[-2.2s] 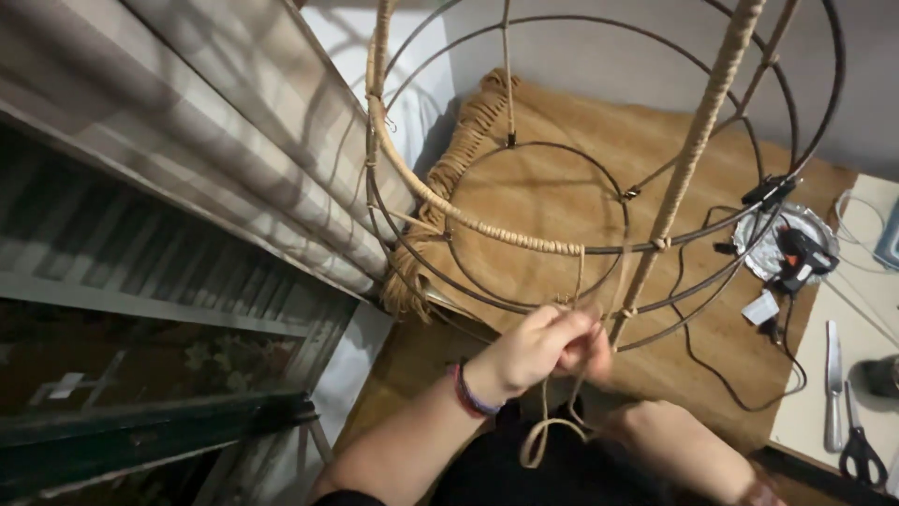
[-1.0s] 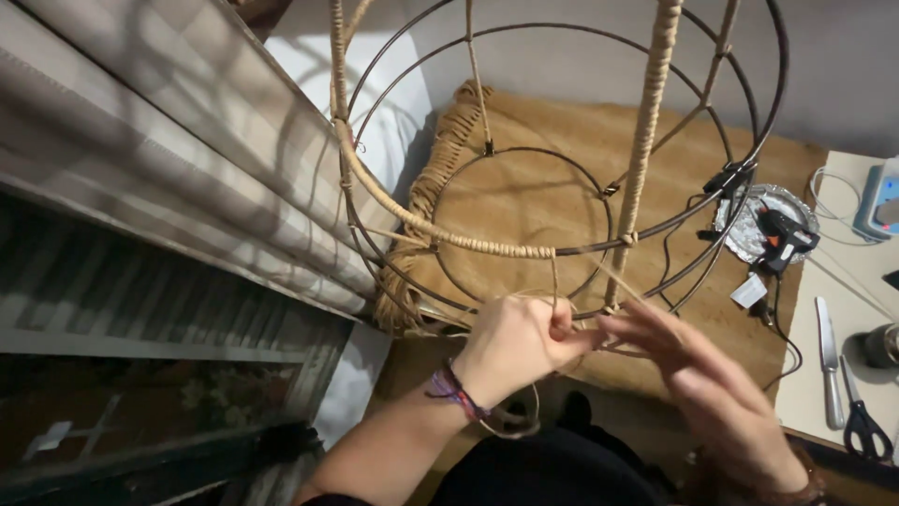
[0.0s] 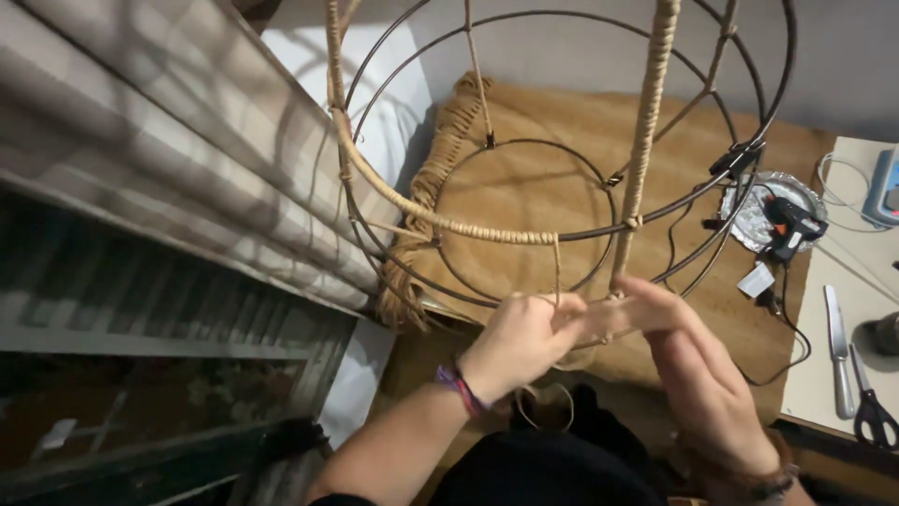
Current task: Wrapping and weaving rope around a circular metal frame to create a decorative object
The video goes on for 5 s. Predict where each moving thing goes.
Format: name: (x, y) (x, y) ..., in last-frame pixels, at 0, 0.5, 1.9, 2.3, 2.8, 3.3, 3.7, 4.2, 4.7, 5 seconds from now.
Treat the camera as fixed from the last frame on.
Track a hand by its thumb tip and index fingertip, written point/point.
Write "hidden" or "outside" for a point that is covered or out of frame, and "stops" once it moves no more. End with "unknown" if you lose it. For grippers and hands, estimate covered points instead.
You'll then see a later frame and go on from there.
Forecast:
tan rope strand: (562, 344) (566, 262) (582, 333) (575, 318) (577, 341) (588, 347) (594, 331) (588, 315) (566, 335) (573, 338)
left hand: (596, 317)/(585, 322) (544, 243)/(558, 246) (567, 290)/(589, 313) (597, 315)/(567, 357) (565, 314)/(605, 328) (586, 321)/(602, 344) (590, 325)/(597, 322) (552, 295)/(588, 306) (536, 314)/(551, 333) (537, 310)/(555, 308)
right hand: (661, 343)/(617, 294) (613, 243)/(596, 210) (630, 395)/(627, 394) (602, 364)/(588, 343) (606, 384)/(603, 375) (608, 408)/(618, 414) (627, 350)/(616, 353) (629, 301)/(634, 303) (604, 350)/(611, 345) (594, 374)/(594, 358)

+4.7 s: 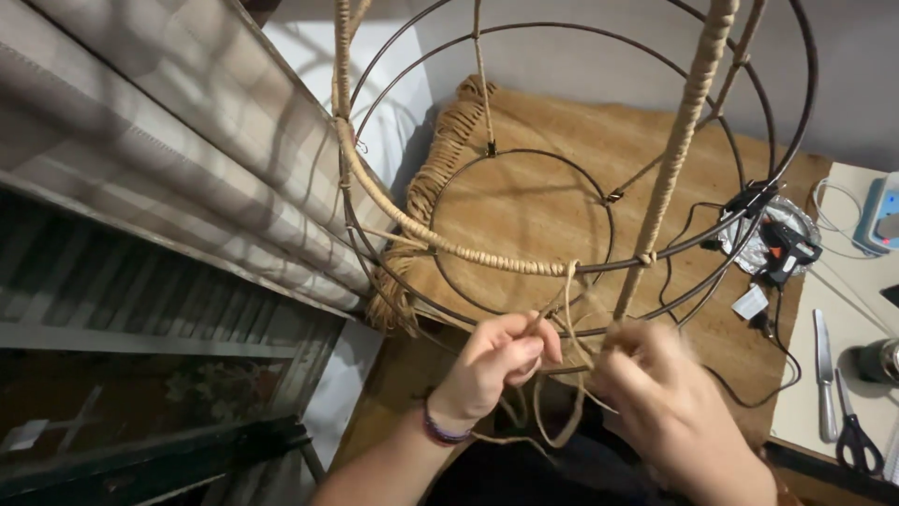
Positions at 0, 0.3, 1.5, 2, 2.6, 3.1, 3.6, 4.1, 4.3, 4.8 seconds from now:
tan rope strand: (569, 365) (576, 369) (595, 357) (554, 340) (515, 383) (555, 314) (590, 331) (589, 350) (590, 333) (584, 343)
left hand: (539, 343)/(553, 362) (541, 339)/(560, 339) (594, 351)/(564, 356) (577, 359)/(575, 340) (556, 291)/(564, 292) (641, 181)/(625, 180) (570, 306)/(611, 304) (584, 320)/(589, 355) (599, 350)/(574, 381) (614, 369)/(571, 379)
right hand: (607, 383)/(614, 378) (595, 406)/(595, 388) (692, 387)/(648, 367) (634, 411)/(628, 406) (580, 415)/(549, 409) (585, 248)/(587, 242) (612, 419)/(603, 427) (598, 421)/(604, 419) (610, 408)/(593, 371) (635, 384)/(609, 363)

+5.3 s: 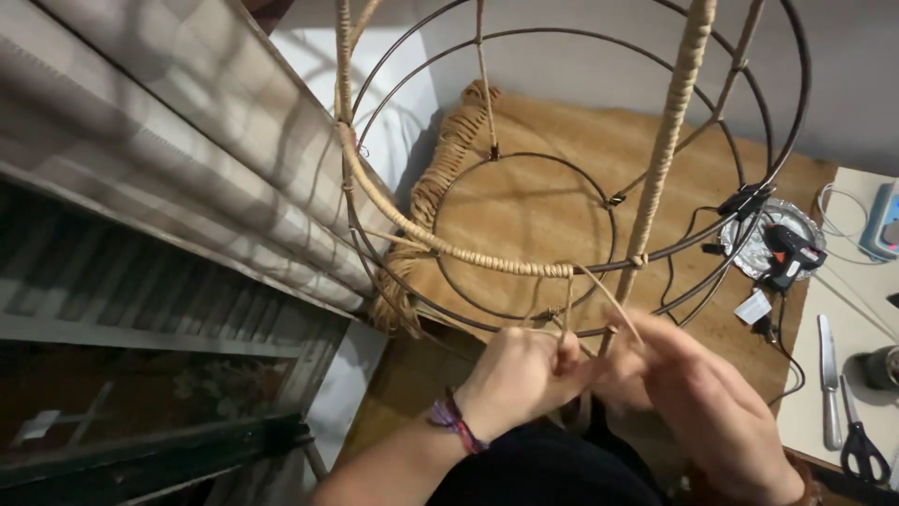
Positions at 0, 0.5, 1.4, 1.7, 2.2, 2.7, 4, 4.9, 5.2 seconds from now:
tan rope strand: (583, 330) (585, 344) (571, 348) (575, 355) (572, 359) (531, 330) (572, 335) (577, 328) (581, 342)
left hand: (595, 365)/(570, 374) (599, 356)/(571, 356) (597, 360)/(585, 360) (598, 360)/(565, 367) (562, 314)/(564, 317) (622, 181)/(607, 172) (581, 329)/(597, 374) (609, 367)/(558, 386) (590, 345)/(609, 350)
right hand: (686, 363)/(618, 337) (657, 394)/(617, 356) (662, 399)/(635, 403) (668, 388)/(622, 345) (644, 372)/(594, 331) (602, 419)/(580, 361) (592, 427)/(598, 430) (641, 398)/(605, 363) (629, 409)/(624, 425)

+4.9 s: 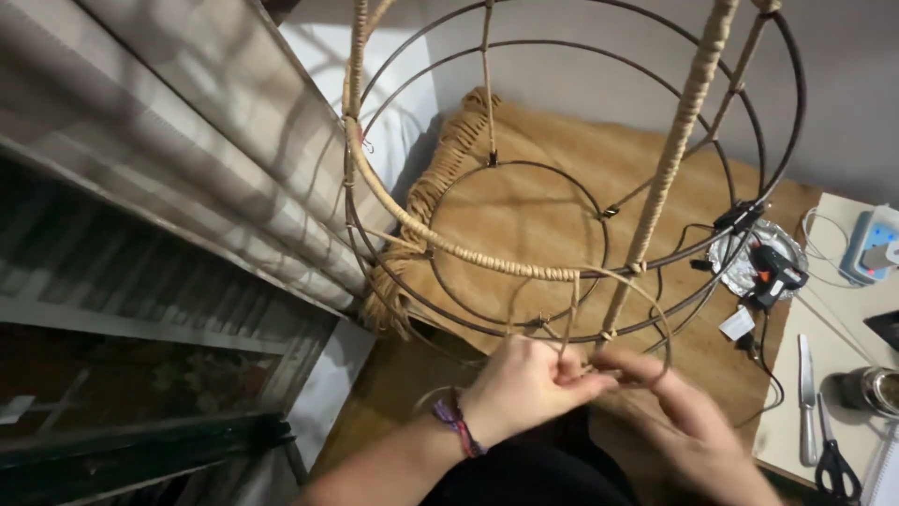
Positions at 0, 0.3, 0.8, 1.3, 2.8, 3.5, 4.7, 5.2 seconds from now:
tan rope strand: (576, 337) (578, 351) (586, 347) (586, 351) (518, 311) (575, 345) (592, 343) (588, 365)
left hand: (608, 378)/(556, 394) (590, 354)/(608, 361) (602, 362)/(590, 366) (595, 368)/(599, 365) (617, 202)/(599, 190) (558, 314)/(580, 339) (597, 339)/(614, 370) (613, 348)/(594, 394)
right hand: (636, 409)/(602, 373) (621, 419)/(616, 435) (640, 383)/(626, 390) (627, 415)/(618, 414) (591, 264)/(591, 247) (653, 416)/(631, 429) (615, 428)/(623, 431) (620, 407)/(629, 416)

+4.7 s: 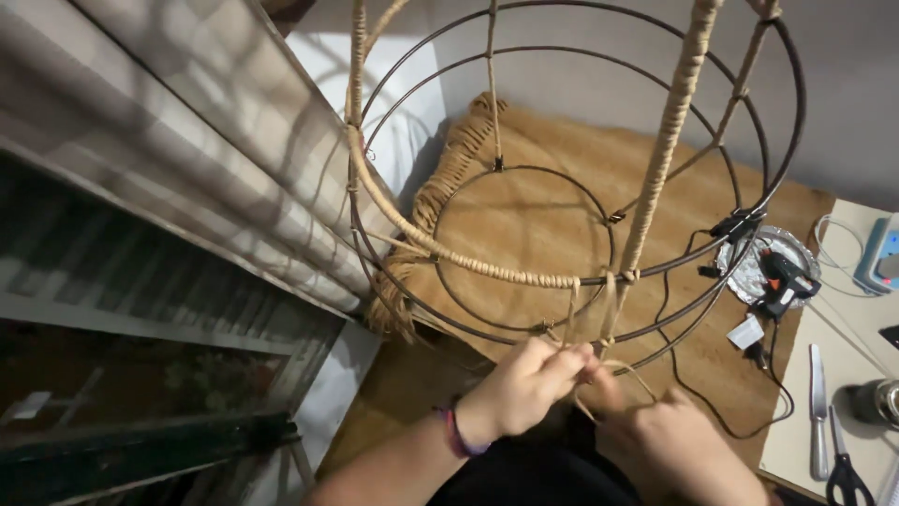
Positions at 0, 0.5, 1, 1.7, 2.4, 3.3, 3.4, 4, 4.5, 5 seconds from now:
tan rope strand: (590, 351) (585, 373) (576, 385) (574, 362) (569, 338) (574, 340) (588, 339) (572, 360) (568, 346) (568, 348)
left hand: (591, 349)/(608, 379) (607, 357)/(587, 403) (608, 361)/(567, 394) (600, 349)/(612, 364) (567, 317)/(573, 323) (515, 325)/(519, 316) (560, 338)/(585, 315) (584, 330)/(602, 374) (610, 362)/(591, 411) (610, 365)/(567, 388)
right hand: (614, 437)/(622, 440) (618, 415)/(628, 424) (635, 408)/(625, 395) (644, 386)/(635, 387) (640, 456)/(601, 346) (629, 417)/(612, 414) (624, 428)/(607, 434) (628, 408)/(646, 416) (640, 439)/(651, 434) (644, 396)/(625, 364)

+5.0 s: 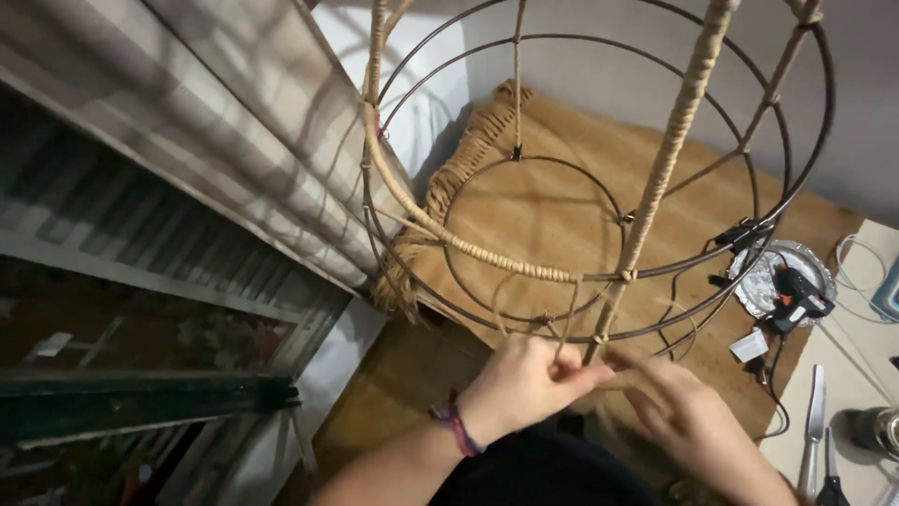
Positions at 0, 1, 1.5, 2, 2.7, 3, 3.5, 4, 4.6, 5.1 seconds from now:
tan rope strand: (562, 344) (524, 287) (539, 306) (542, 303) (562, 318) (577, 322) (568, 331) (580, 334) (579, 362) (573, 352)
left hand: (600, 365)/(555, 383) (567, 323)/(580, 327) (635, 211)/(613, 203) (513, 339)/(535, 339) (581, 314)/(593, 366) (625, 356)/(614, 365) (604, 338)/(591, 346) (600, 365)/(615, 347) (607, 350)/(576, 392) (554, 316)/(561, 317)
right hand: (632, 399)/(618, 366) (641, 378)/(611, 323) (590, 273)/(596, 244) (601, 407)/(579, 411) (621, 420)/(637, 409) (664, 373)/(636, 348) (660, 381)/(633, 373) (643, 396)/(641, 400) (638, 388)/(634, 372) (630, 391)/(640, 373)

